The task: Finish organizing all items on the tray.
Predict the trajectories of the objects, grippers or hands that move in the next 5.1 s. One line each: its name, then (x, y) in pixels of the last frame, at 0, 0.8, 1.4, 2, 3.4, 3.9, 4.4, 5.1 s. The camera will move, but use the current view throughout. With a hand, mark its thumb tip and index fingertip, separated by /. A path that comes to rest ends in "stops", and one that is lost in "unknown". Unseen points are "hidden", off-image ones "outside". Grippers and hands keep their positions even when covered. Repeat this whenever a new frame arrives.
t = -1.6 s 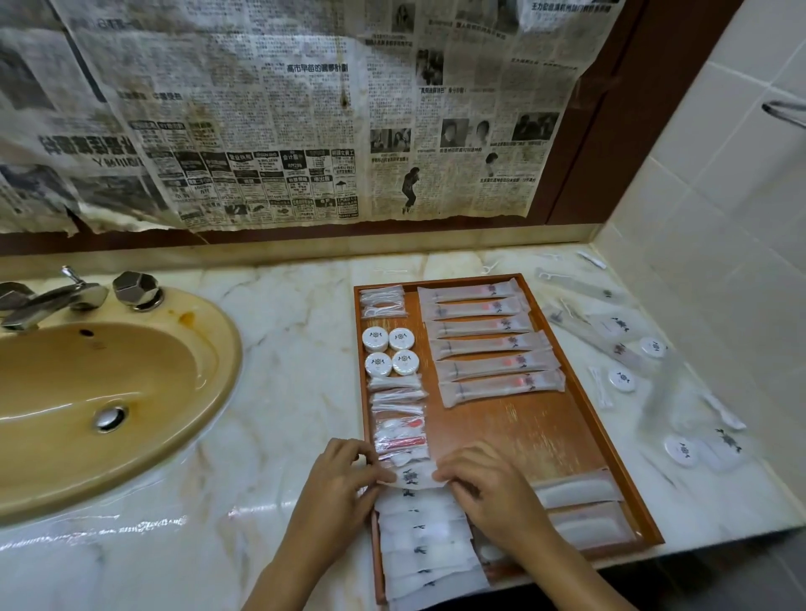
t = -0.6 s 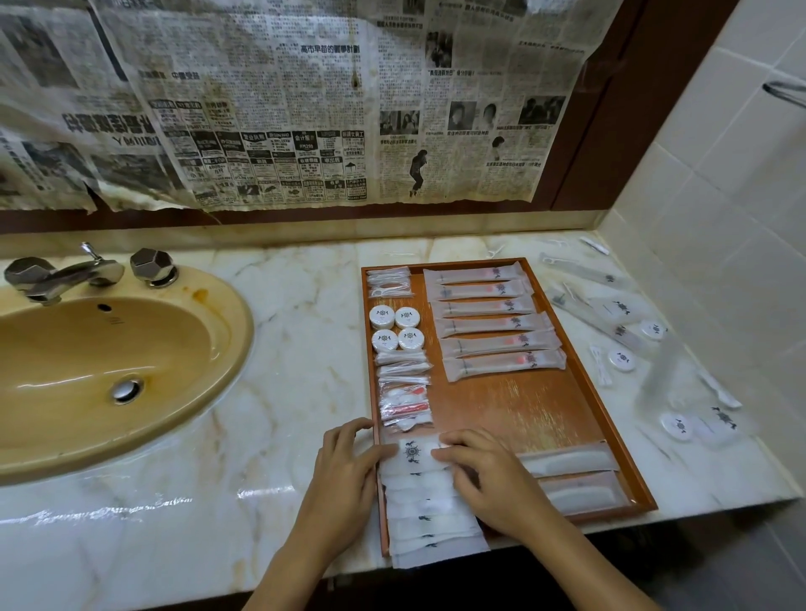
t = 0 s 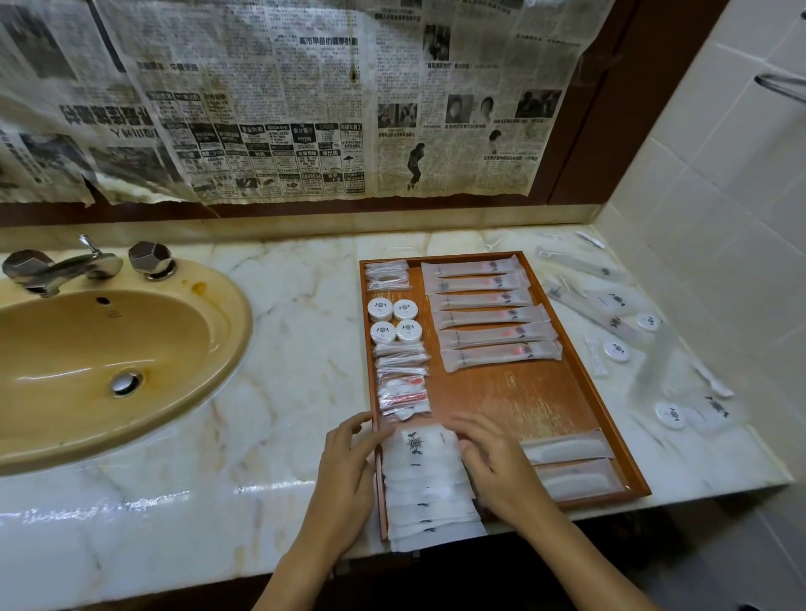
red nail file packet: (589, 239) (589, 239) (589, 239) (589, 239) (595, 232) (628, 238) (684, 304) (674, 297)
small round white container: (649, 322) (649, 322) (649, 322) (649, 322) (649, 322) (649, 322) (647, 317) (629, 294)
left hand: (365, 455)/(395, 424) (375, 436)/(396, 413) (380, 430)/(403, 414) (532, 317)/(538, 315) (560, 259)/(567, 260) (594, 263)/(601, 264) (648, 311)/(648, 298) (643, 297)/(631, 279)
right hand: (464, 440)/(441, 421) (453, 434)/(438, 416) (459, 426)/(440, 414) (591, 345)/(579, 327) (598, 254)/(587, 245) (623, 254)/(621, 244) (674, 329)/(684, 311) (668, 318)/(674, 304)

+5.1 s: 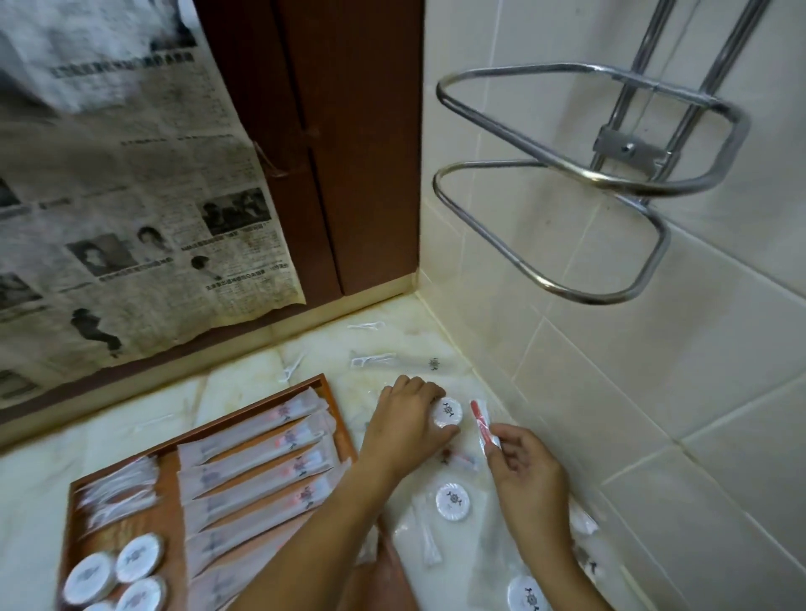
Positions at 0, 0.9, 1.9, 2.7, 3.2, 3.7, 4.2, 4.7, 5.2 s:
red nail file packet: (485, 427) (200, 556) outside outside outside outside outside stops
small round white container: (446, 412) outside outside stops
left hand: (458, 420)/(444, 391) outside/(107, 601) outside outside outside outside outside outside/(150, 600) (392, 520)/(394, 511)
right hand: (490, 449)/(489, 434) (217, 579)/(196, 573) outside outside outside outside outside (316, 597)/(303, 587) (454, 530)/(458, 498)

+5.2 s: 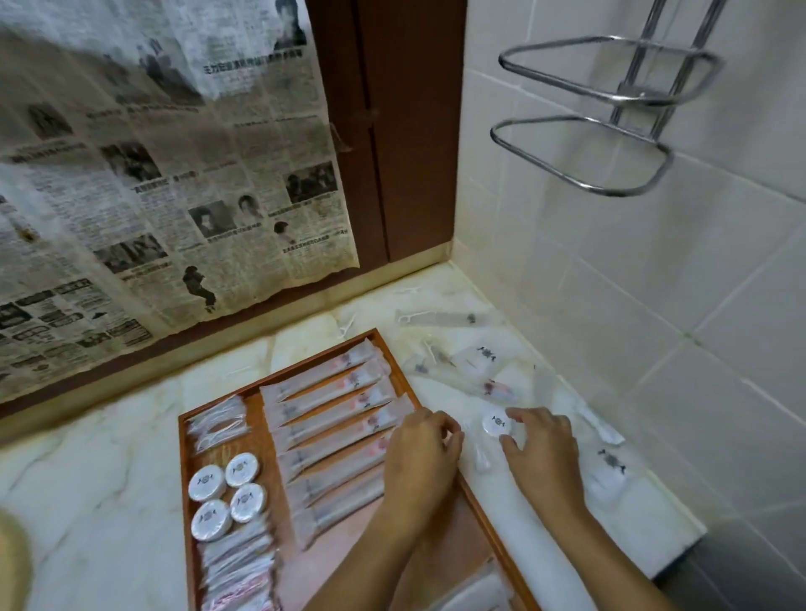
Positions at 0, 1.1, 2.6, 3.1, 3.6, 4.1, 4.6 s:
small round white container: (497, 423) (494, 420) (246, 469) stops
clear cotton swab packet: (476, 447) (474, 440) (193, 525) (198, 524) (200, 523) (203, 514) (217, 514)
left hand: (457, 422)/(458, 420) (448, 412)/(453, 413) (152, 548)/(154, 556) (148, 549)/(159, 554) (144, 550)/(158, 555) (150, 545)/(153, 552) (165, 549)/(158, 553)
right hand: (505, 442)/(508, 416) (489, 435)/(493, 405) (246, 484)/(230, 450) (247, 483)/(227, 449) (242, 483)/(221, 452) (276, 514)/(293, 458) (291, 515)/(306, 460)

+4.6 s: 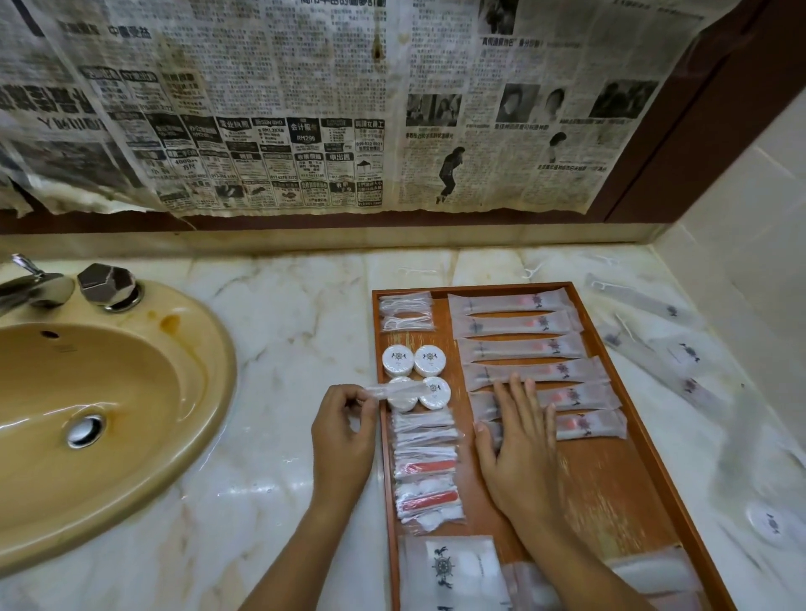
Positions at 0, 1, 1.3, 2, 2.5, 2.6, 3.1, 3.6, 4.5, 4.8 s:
clear cotton swab packet: (395, 392) (433, 420) (430, 420) (425, 420) stops
white sachet with black logo: (683, 353) (683, 353) (683, 353) (683, 353) (683, 353) (683, 353) (689, 356) (706, 348) (528, 451) (478, 510)
left hand: (369, 402)/(369, 401) (425, 436)/(430, 423) (418, 442)/(420, 434) (458, 409)/(474, 404) (600, 374)/(621, 372) (632, 367)/(648, 364) (669, 354)/(674, 337) (679, 352)/(693, 342) (507, 414)/(511, 416) (441, 481)/(444, 490)
right hand: (483, 422)/(500, 378) (485, 425)/(500, 386) (485, 426)/(500, 386) (520, 425)/(528, 382) (701, 390)/(714, 369) (710, 389)/(724, 369) (724, 371)/(723, 358) (731, 353)/(739, 349) (550, 426)/(549, 411) (512, 493)/(503, 468)

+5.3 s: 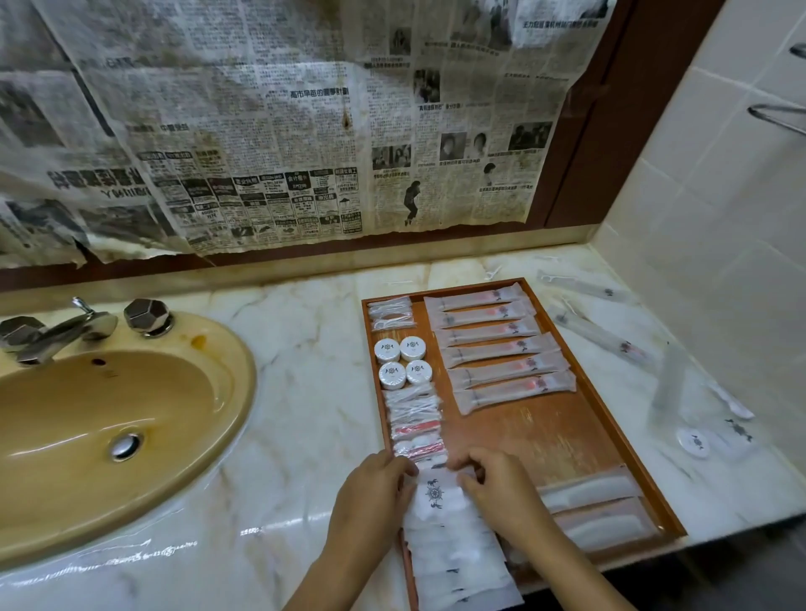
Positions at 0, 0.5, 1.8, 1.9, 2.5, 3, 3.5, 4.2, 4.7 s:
left hand: (413, 474)/(418, 465) (414, 495)/(420, 489) (399, 505)/(406, 462) (393, 497)/(412, 468) (402, 501)/(422, 481) (453, 450)/(466, 436) (608, 420)/(617, 410) (714, 451)/(701, 431) (704, 446)/(704, 425)
right hand: (461, 475)/(446, 467) (464, 476)/(451, 464) (494, 484)/(472, 457) (488, 480)/(467, 456) (469, 490)/(453, 470) (530, 459)/(511, 434) (713, 432)/(706, 408) (748, 433)/(737, 405) (733, 432)/(727, 407)

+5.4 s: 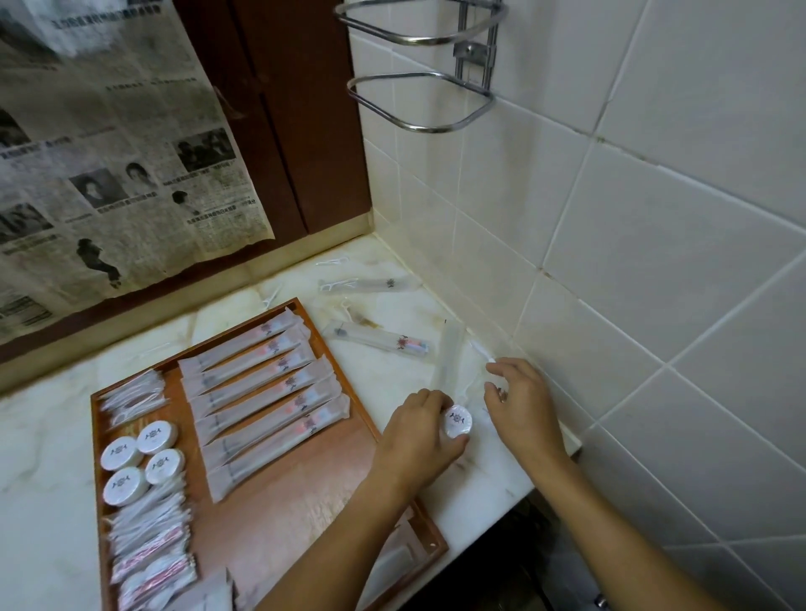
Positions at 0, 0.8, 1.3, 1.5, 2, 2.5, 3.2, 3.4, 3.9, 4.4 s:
small round white container: (456, 421) (207, 516) (113, 523) (118, 487) (150, 458) (154, 468) stops
red nail file packet: (489, 360) (284, 457) (194, 465) (208, 457) (216, 457) (218, 459) (218, 460) (213, 462) (196, 480) (145, 566)
left hand: (465, 430)/(451, 405) (226, 513)/(213, 500) (136, 518)/(114, 504) (136, 484)/(113, 467) (164, 448)/(137, 438) (168, 457)/(139, 450) (96, 485)/(93, 474) (33, 549)/(57, 521) (55, 568)/(79, 542) (64, 576)/(90, 539)
right hand: (493, 385)/(489, 368) (296, 467)/(285, 451) (201, 474)/(195, 475) (212, 468)/(209, 467) (218, 470)/(214, 465) (221, 472)/(215, 466) (219, 471)/(218, 469) (219, 470)/(214, 465) (201, 481)/(191, 475) (153, 557)/(139, 555)

